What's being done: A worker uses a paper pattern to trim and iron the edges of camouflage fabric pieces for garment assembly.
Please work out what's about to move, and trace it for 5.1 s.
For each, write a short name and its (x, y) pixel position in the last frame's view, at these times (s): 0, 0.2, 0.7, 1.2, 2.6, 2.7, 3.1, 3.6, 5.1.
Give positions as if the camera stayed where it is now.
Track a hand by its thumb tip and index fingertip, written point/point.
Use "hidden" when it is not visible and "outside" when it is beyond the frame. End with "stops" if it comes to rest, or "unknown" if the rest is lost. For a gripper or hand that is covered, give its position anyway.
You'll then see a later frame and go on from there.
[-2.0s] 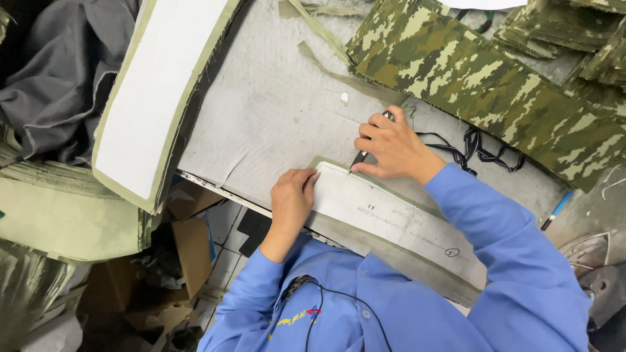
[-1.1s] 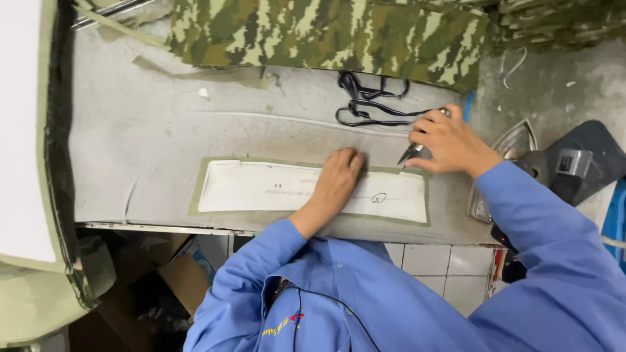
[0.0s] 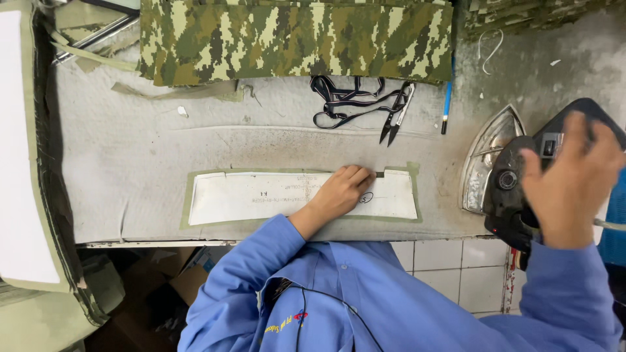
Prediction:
steam iron: (518, 181) (514, 188) (385, 193) (314, 183) (411, 201) (467, 192) (519, 186) stops
paper collar pattern: (303, 195) (303, 195) (303, 195) (303, 195) (303, 195) (303, 195) (309, 196) (307, 195) (292, 130)
camouflage collar piece with white backing: (303, 196) (303, 196) (303, 196) (303, 196) (303, 196) (303, 196) (309, 198) (307, 196) (301, 38)
left hand: (367, 188)/(375, 179) (367, 188)/(374, 178) (299, 192)/(307, 184) (236, 183)/(239, 173) (231, 198)/(225, 184) (221, 196)/(215, 185) (203, 196)/(196, 192) (194, 206)/(192, 204) (222, 9)/(200, 0)
right hand: (517, 154)/(552, 123) (521, 170)/(550, 157) (375, 210)/(382, 182) (296, 204)/(299, 174) (403, 194)/(416, 174) (467, 180)/(492, 172) (440, 192)/(454, 184) (415, 204)/(429, 196) (400, 59)/(411, 39)

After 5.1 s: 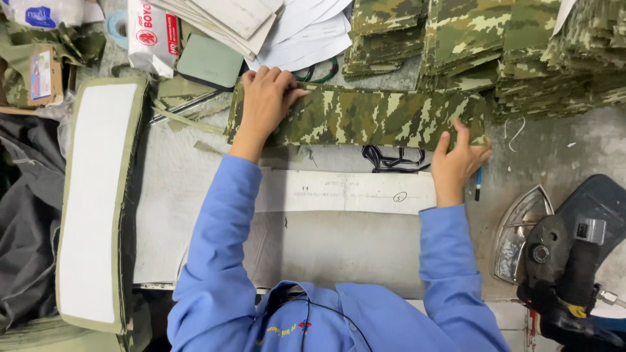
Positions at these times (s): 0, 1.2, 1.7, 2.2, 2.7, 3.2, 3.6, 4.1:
black thread snips on a lanyard: (444, 190) (444, 190) (444, 190) (444, 190) (444, 190) (434, 196) (348, 195) (267, 209)
paper collar pattern: (345, 192) (345, 192) (345, 192) (350, 209) (343, 248) (336, 247) stops
camouflage collar piece with white backing: (98, 200) (341, 340) (349, 251) (338, 248) stops
left hand: (305, 96)/(289, 89) outside/(342, 333) (261, 230)/(256, 225) (245, 213)/(238, 209) (246, 252)/(240, 249) (248, 251)/(242, 248) (246, 250)/(243, 247) (246, 251)/(246, 243)
right hand: (447, 142)/(456, 127) (383, 338)/(380, 292) (444, 237)/(451, 235) (456, 228)/(461, 217) (442, 265)/(442, 255) (440, 195)/(428, 188) (362, 196)/(360, 193) (272, 222)/(281, 200)

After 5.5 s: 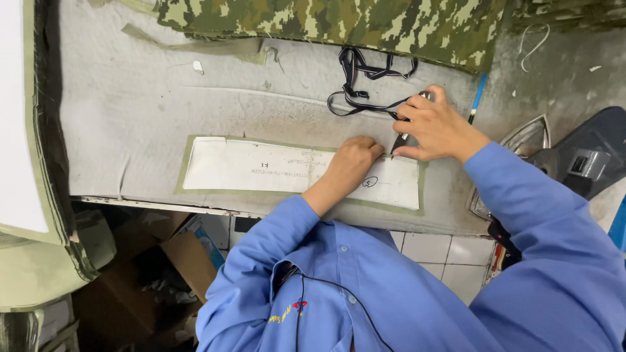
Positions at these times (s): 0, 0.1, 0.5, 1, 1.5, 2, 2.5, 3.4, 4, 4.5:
black thread snips on a lanyard: (402, 138) (404, 138) (406, 139) (430, 98) stops
steam iron: (543, 168) (543, 168) (543, 168) (543, 168) (438, 195) (359, 169) (325, 162) (306, 170) (527, 183) (542, 188)
left hand: (378, 159)/(379, 162) (380, 158)/(381, 162) (385, 162)/(385, 165) (377, 173)/(389, 164) (370, 170)/(374, 166) (280, 166)/(289, 159) (239, 150)/(239, 146) (229, 167)/(230, 150) (210, 166)/(200, 154) (199, 168)/(198, 167)

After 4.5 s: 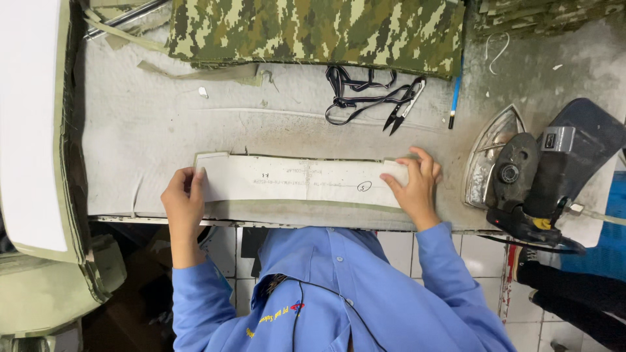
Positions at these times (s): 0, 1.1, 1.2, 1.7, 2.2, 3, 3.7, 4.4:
paper collar pattern: (307, 179) (317, 102) stops
camouflage collar piece with white backing: (307, 182) (428, 100) (398, 95) (325, 20) (317, 39) stops
camouflage collar piece with white backing: (31, 117) (31, 117) (31, 117) (31, 117) (38, 106) (312, 214) (305, 184) (313, 182)
white interfacing strip: (29, 117) (29, 117) (29, 117) (29, 117) (35, 105) (311, 214) (305, 184) (313, 181)
left hand: (201, 177)/(200, 177) (266, 148)/(273, 135) (252, 117)/(258, 102) outside (47, 148)/(5, 166) (266, 199)/(268, 188) (221, 159)/(219, 153) (210, 147)/(209, 147)
right hand: (386, 179)/(401, 168) (416, 101)/(463, 101) (445, 92)/(506, 94) (424, 53)/(436, 37) (394, 149)/(403, 138) (389, 205)/(387, 201) (407, 170)/(407, 172) (431, 172)/(463, 171)

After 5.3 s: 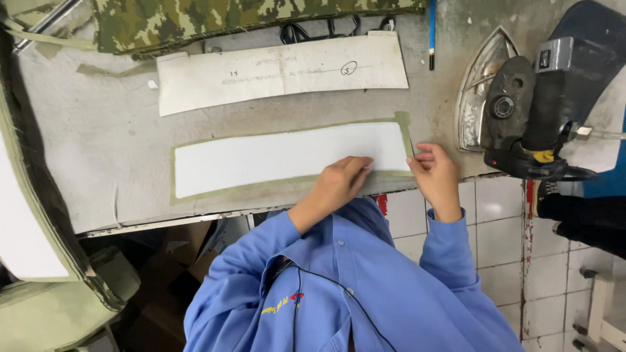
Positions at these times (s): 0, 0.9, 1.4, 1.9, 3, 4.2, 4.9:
camouflage collar piece with white backing: (291, 154) (306, 153) (303, 157) (299, 158) (296, 158) stops
white interfacing strip: (291, 154) (311, 152) (309, 156) (305, 158) stops
left hand: (368, 175)/(371, 166) (408, 183)/(414, 164) (405, 185)/(409, 164) (401, 184)/(398, 163) (397, 171)/(394, 173) (388, 163)/(384, 169) (376, 160)/(372, 165)
right hand: (410, 166)/(420, 152) (420, 181)/(427, 161) (416, 181)/(423, 165) (413, 178)/(419, 167) (407, 167)/(409, 159) (408, 153)/(408, 161) (406, 146)/(407, 150)

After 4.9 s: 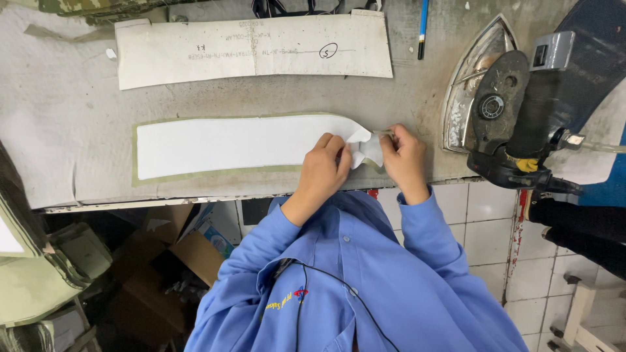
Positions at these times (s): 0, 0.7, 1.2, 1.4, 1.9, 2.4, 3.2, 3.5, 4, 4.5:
camouflage collar piece with white backing: (262, 143) (258, 139) (267, 140) (268, 140) (291, 137) (299, 139) (253, 137) stops
white interfacing strip: (262, 142) (256, 141) (244, 145) (225, 148) (183, 151) (156, 153) (143, 153) (139, 152) (124, 157) (74, 176)
left hand: (349, 151)/(345, 156) (307, 147)/(307, 162) (200, 152)/(205, 166) (175, 158)/(179, 171) (117, 162)/(112, 179) (69, 167)/(69, 182) (66, 156)/(63, 165) (46, 153)/(46, 163) (19, 164)/(21, 174) outside
right hand: (386, 139)/(387, 143) (381, 120)/(389, 132) (379, 119)/(388, 130) (385, 118)/(392, 129) (394, 118)/(399, 128) (396, 119)/(400, 126) (265, 109)/(266, 99) (213, 113)/(221, 85) stops

